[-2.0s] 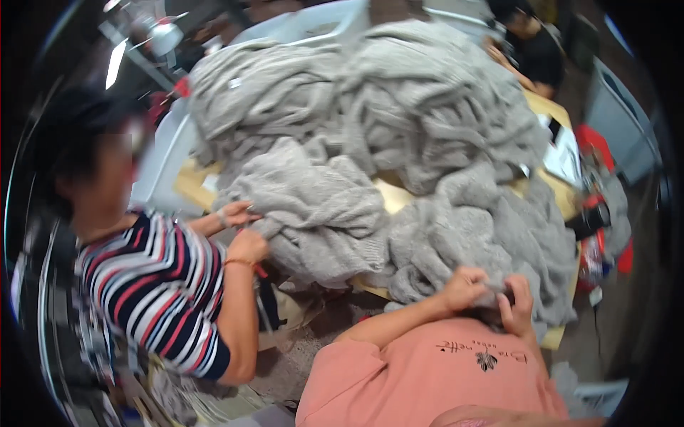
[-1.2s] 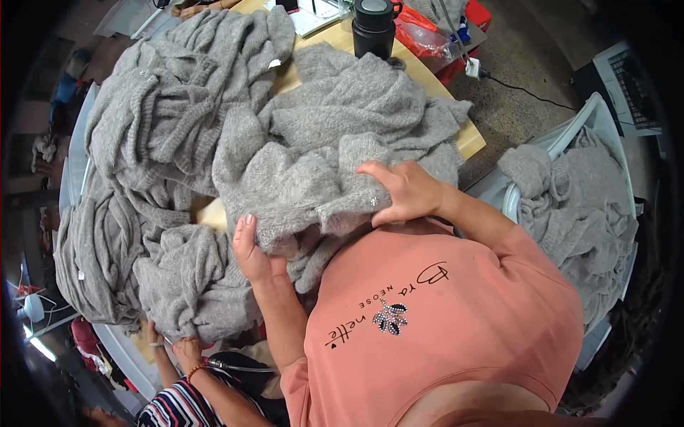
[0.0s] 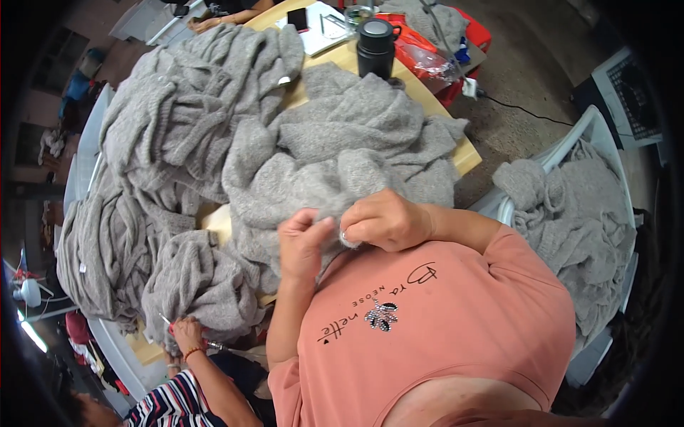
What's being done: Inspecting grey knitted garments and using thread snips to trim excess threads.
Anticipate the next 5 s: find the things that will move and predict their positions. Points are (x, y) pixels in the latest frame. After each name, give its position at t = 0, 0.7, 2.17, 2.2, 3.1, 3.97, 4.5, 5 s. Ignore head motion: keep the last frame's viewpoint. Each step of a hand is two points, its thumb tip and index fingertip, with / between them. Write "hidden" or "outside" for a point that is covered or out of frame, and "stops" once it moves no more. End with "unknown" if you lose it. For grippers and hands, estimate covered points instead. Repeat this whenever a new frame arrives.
grey knitted cardigan: (305, 192) (288, 203) (285, 224) (285, 224) (303, 205) (304, 190) (318, 198) (332, 189)
left hand: (326, 219)/(328, 217) (333, 221)/(338, 218) (344, 218)/(342, 211) (346, 219)/(344, 212) (343, 232)/(340, 232) (340, 227)/(339, 230) (311, 217)/(316, 214) (278, 240)/(280, 242)
right hand: (361, 233)/(356, 234) (349, 226)/(345, 223) (368, 203)/(354, 207) (369, 206)/(356, 209) (346, 230)/(348, 227) (341, 227)/(345, 223) (377, 206)/(363, 192) (437, 159)/(427, 147)

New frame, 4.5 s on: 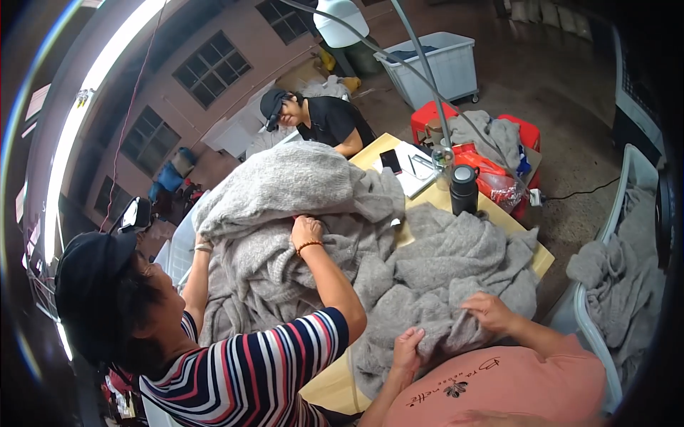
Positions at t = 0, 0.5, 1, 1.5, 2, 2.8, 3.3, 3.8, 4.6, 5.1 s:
grey knitted cardigan: (427, 315) (447, 303) (430, 305) (415, 306) (407, 313) (412, 310) (417, 310) (409, 310) (425, 309) (422, 318)
left hand: (421, 330)/(425, 328) (408, 341)/(409, 343) (447, 323)/(446, 322) (441, 320)/(444, 320) (435, 320)/(435, 313) (429, 322)/(429, 316) (427, 322)/(429, 317) (425, 321)/(425, 317) (361, 340)/(359, 333) (334, 342)/(324, 333)
right hand: (474, 315)/(463, 306) (516, 268)/(508, 261) (463, 329)/(458, 330) (459, 322)/(455, 320) (449, 317)/(445, 317) (447, 320)/(446, 316) (444, 320)/(445, 316) (442, 320)/(442, 316) (473, 263)/(465, 265) (481, 273)/(477, 277)

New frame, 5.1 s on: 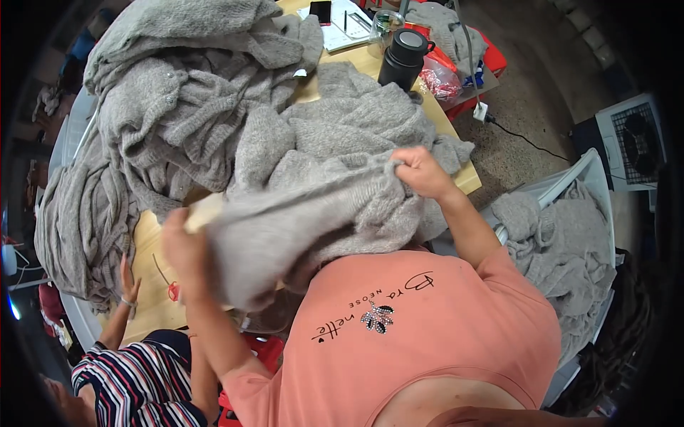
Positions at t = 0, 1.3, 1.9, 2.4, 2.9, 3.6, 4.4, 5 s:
grey knitted cardigan: (310, 208) (319, 210) (314, 205) (306, 199) (315, 204) (326, 205) (320, 208) (297, 198)
left hand: (199, 228)/(188, 216) (318, 205)/(317, 209) (316, 220)/(311, 218) (343, 213)/(342, 212) (312, 212)/(311, 217) (300, 252)/(306, 251) (312, 271)/(309, 261) (303, 207)/(294, 180)
right hand: (399, 170)/(392, 173) (346, 200)/(349, 204) (353, 213)/(354, 212) (336, 209)/(337, 205) (338, 198)/(339, 206) (394, 165)/(388, 156) (380, 231)/(372, 219) (363, 241)/(352, 225)

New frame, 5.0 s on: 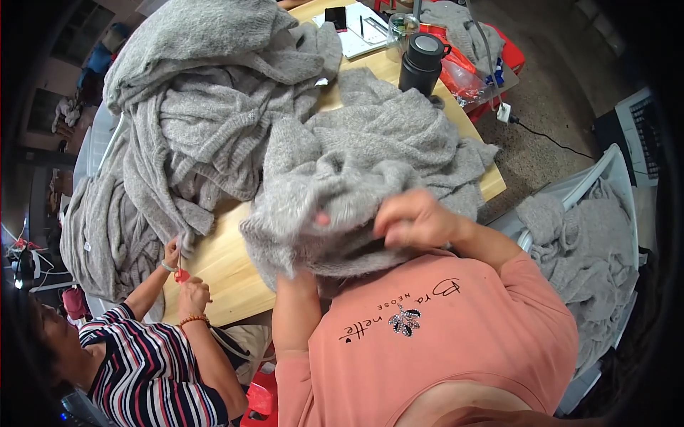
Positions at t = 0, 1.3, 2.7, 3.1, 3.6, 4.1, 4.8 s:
grey knitted cardigan: (326, 203) (354, 196) (398, 261) (603, 265) (585, 277) stops
grey knitted cardigan: (390, 128) (390, 128) (390, 128) (390, 128) (390, 128) (358, 197) (339, 207)
left hand: (331, 211)/(323, 185) (296, 212)/(290, 203) (359, 308)/(381, 311) (586, 380)/(609, 361) (417, 228)/(410, 213) (302, 258)/(296, 241) (283, 274)/(281, 260)
right hand: (389, 245)/(379, 230) (422, 158)/(402, 138) (386, 297)/(387, 280) (461, 291)/(458, 279) (462, 267)/(459, 251) (419, 204)/(418, 190) (411, 220)/(411, 210)

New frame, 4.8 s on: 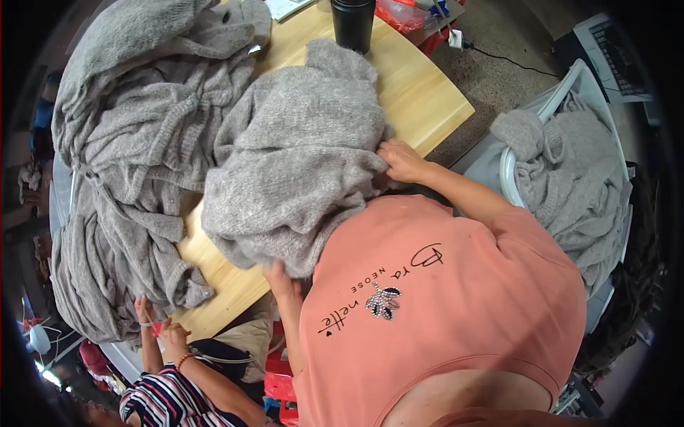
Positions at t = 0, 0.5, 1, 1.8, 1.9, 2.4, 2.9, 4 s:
grey knitted cardigan: (299, 165) (265, 144) (284, 150) (303, 144) (317, 141) (350, 136) (290, 111) (261, 154)
left hand: (266, 255)/(262, 241) (94, 274)/(102, 256) (372, 205)/(372, 181) (338, 199)/(340, 194) (294, 163)/(296, 151) (198, 76)/(207, 55) (184, 91)/(187, 81) (359, 178)/(356, 172)
right hand: (383, 164)/(380, 155) (452, 28)/(436, 26) (353, 126)/(347, 99) (353, 160)/(345, 152) (375, 179)/(362, 179) (503, 128)/(495, 121) (477, 24)/(471, 22) (366, 175)/(352, 166)

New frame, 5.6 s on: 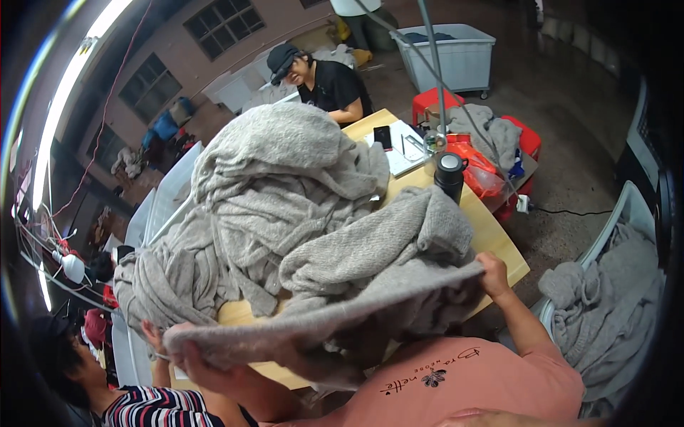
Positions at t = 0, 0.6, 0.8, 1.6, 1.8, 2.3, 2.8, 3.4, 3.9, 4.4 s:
grey knitted cardigan: (374, 283) (387, 286) (391, 284) (398, 259) (406, 255) (417, 249) (413, 252) (405, 259) stops
left hand: (215, 348)/(186, 332) (198, 279)/(192, 276) (262, 275)/(264, 271) (397, 300)/(403, 300) (399, 298)/(403, 298) (389, 309)/(391, 302) (386, 309)/(391, 300) (393, 306)/(393, 305) (407, 313)/(405, 313) (412, 303)/(412, 306)
right hand: (479, 269)/(478, 263) (556, 233)/(556, 227) (481, 271)/(481, 261) (416, 301)/(413, 300) (415, 298)/(414, 296) (405, 303)/(401, 298) (399, 308)/(403, 304) (428, 278)/(424, 270) (415, 311)/(416, 310) (417, 298)/(418, 299)

